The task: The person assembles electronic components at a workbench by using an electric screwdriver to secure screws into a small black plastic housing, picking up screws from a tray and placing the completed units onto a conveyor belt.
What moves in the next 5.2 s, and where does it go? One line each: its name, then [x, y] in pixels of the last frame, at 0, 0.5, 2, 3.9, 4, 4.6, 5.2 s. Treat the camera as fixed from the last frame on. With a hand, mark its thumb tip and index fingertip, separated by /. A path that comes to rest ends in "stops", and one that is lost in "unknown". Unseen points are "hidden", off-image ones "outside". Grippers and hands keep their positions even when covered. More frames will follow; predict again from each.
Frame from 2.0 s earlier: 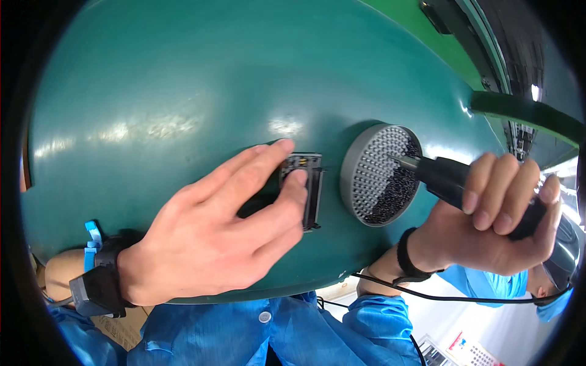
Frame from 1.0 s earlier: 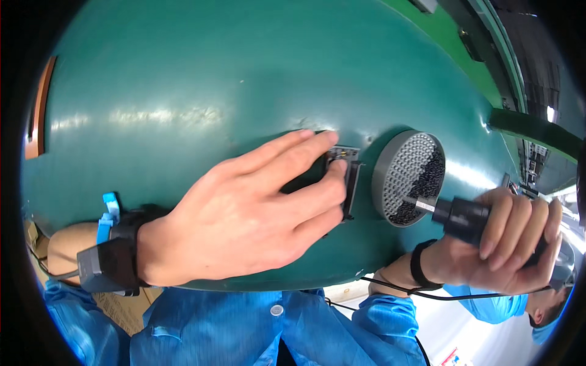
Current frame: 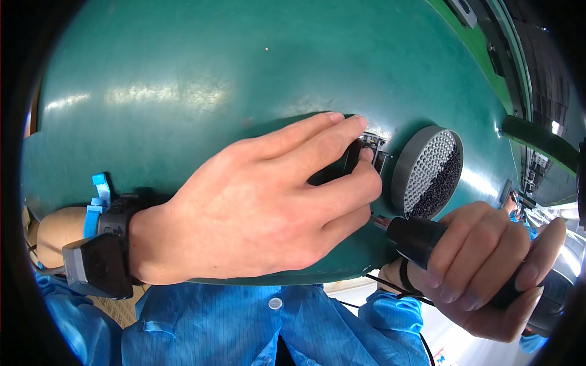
black electric screwdriver: [467, 264] [444, 288] [517, 193] [499, 195] [498, 194] [497, 191] [487, 212]
small black plastic housing: [364, 165] [364, 161] [341, 183] [355, 175] [355, 177] [359, 175] [358, 170]
left hand: [331, 192]/[335, 186] [330, 202]/[335, 185] [308, 218]/[326, 201] [307, 219]/[318, 204] [308, 218]/[318, 203] [316, 211]/[322, 198] [317, 210]/[322, 201]
right hand: [528, 307]/[529, 269] outside/[498, 332] [563, 216]/[561, 194] unknown

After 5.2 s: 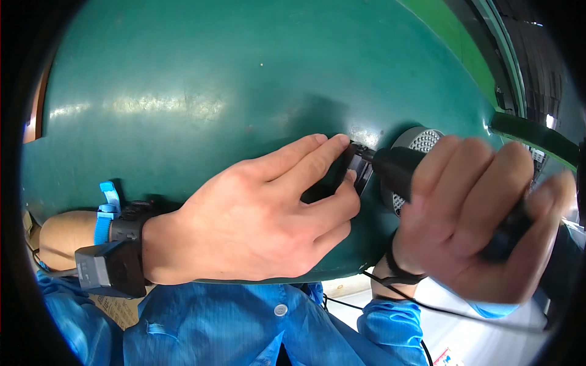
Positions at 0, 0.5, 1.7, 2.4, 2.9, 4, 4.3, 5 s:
black electric screwdriver: [467, 206] [502, 201] [494, 188] [469, 226] [463, 213] [454, 249] [438, 268] [509, 202]
small black plastic housing: [353, 174] [329, 180] [338, 173] [352, 165] [350, 156] [350, 153] [351, 152] [364, 108]
left hand: [317, 212]/[321, 204] [294, 217]/[321, 191] [307, 211]/[325, 180] [305, 209]/[328, 174] [317, 192]/[320, 182] [319, 195]/[323, 182] [320, 210]/[321, 191] [345, 128]/[320, 144]
right hand: [553, 239]/[541, 212] [552, 210]/[546, 194] [551, 208]/[540, 196] [533, 226]/[515, 215] [538, 210]/[518, 197] [519, 313]/[528, 258] [488, 341]/[508, 284] [541, 200]/[535, 194]

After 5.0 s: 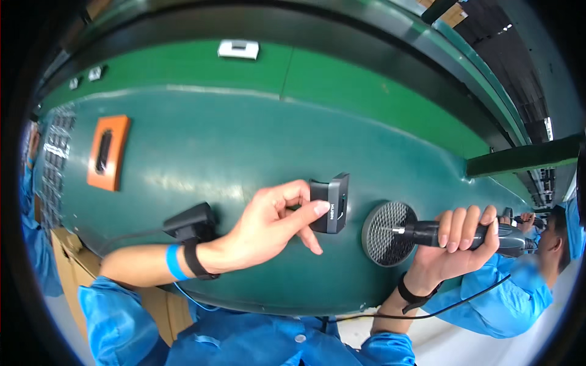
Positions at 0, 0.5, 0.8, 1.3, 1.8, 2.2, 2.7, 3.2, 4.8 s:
black electric screwdriver: [462, 235] [462, 233] [450, 217] [467, 227] [474, 227] [472, 236] [489, 261] [469, 243] [467, 269]
small black plastic housing: [331, 203] [325, 81] [138, 66] [209, 48] [209, 48] [209, 48] [209, 48] [209, 48] hidden
small black plastic housing: [96, 73] [96, 73] [96, 73] [96, 73] [126, 96] [189, 140] [343, 232] [327, 248] [352, 258]
left hand: [325, 213]/[314, 222] [291, 115]/[298, 103] [145, 68]/[150, 58] [252, 44]/[256, 31] [119, 67]/[122, 59] [111, 67]/[114, 63] [307, 243]/[325, 233] [295, 275]/[325, 252] [328, 280]/[331, 271]
right hand: [497, 222]/[486, 221] [487, 214]/[477, 221] [470, 194]/[457, 202] [495, 209]/[486, 214] [492, 209]/[486, 213] [496, 212]/[489, 221] [532, 262]/[523, 255] [514, 240]/[497, 235] [513, 263]/[501, 257]

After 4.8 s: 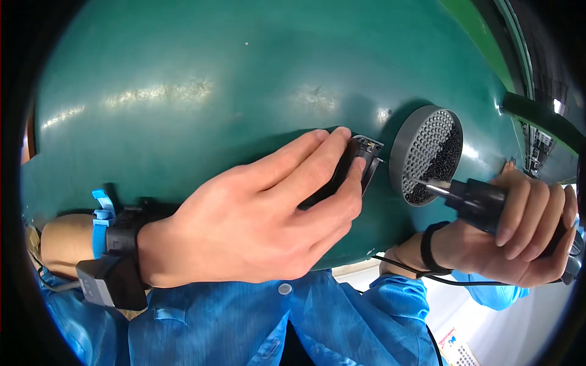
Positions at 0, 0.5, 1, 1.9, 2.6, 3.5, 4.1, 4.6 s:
black electric screwdriver: [517, 220] [506, 199] [493, 220] [520, 187] [516, 237] [493, 233] [492, 245] [508, 216]
small black plastic housing: [359, 167] [370, 173] [370, 171] [346, 167] [384, 134] [377, 127] [373, 126] [379, 128]
left hand: [324, 200]/[329, 186] [334, 202]/[340, 187] [328, 202]/[332, 188] [310, 210]/[349, 176] [328, 180]/[364, 151] [329, 174]/[346, 158] [332, 176]/[347, 161] [324, 179]/[360, 153]
right hand: [566, 236]/[560, 222] [563, 229]/[569, 195] [552, 268]/[557, 240] [568, 208]/[561, 190] [564, 255]/[554, 243] [551, 261]/[558, 244] [550, 296]/[560, 265] [564, 258]/[561, 231]

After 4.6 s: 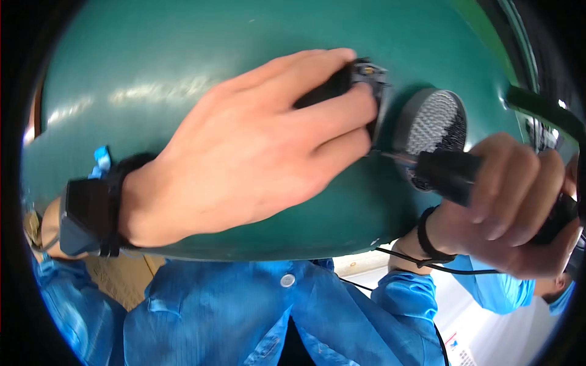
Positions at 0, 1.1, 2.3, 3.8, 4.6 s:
black electric screwdriver: [508, 192] [517, 181] [494, 165] [522, 159] [519, 156]
small black plastic housing: [366, 99] [351, 122] [372, 134] [344, 132] [347, 131]
left hand: [314, 151]/[348, 124] [298, 171]/[339, 130] [332, 173]/[332, 164] [299, 173]/[338, 136] [307, 171]/[334, 135]
right hand: [572, 241]/[567, 207] [569, 200]/[561, 178] [560, 220]/[556, 179] [567, 181]/[562, 159] [569, 173]/[554, 158]

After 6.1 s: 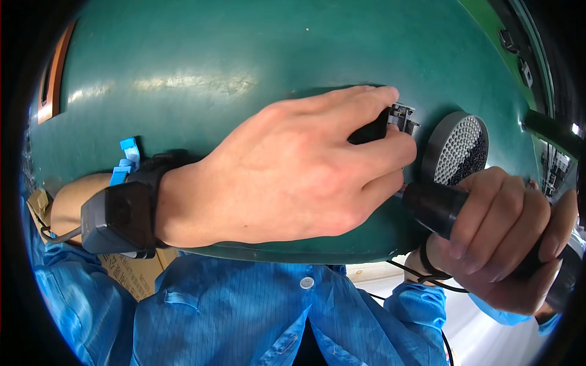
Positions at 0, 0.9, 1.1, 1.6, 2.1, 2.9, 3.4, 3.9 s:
black electric screwdriver: [494, 238] [539, 240] [522, 269] [467, 260] [403, 252] [382, 205] [376, 190] [437, 236]
small black plastic housing: [396, 128] [412, 136] [427, 134] outside hidden hidden hidden hidden
left hand: [358, 175]/[368, 160] [382, 170]/[387, 145] [449, 65]/[428, 103] outside unknown
right hand: [539, 295]/[537, 244] [570, 254]/[565, 241] [546, 274]/[539, 268] [495, 248]/[483, 248] [431, 226]/[417, 228] [405, 159]/[399, 163] [357, 166]/[351, 171] [454, 202]/[423, 209]

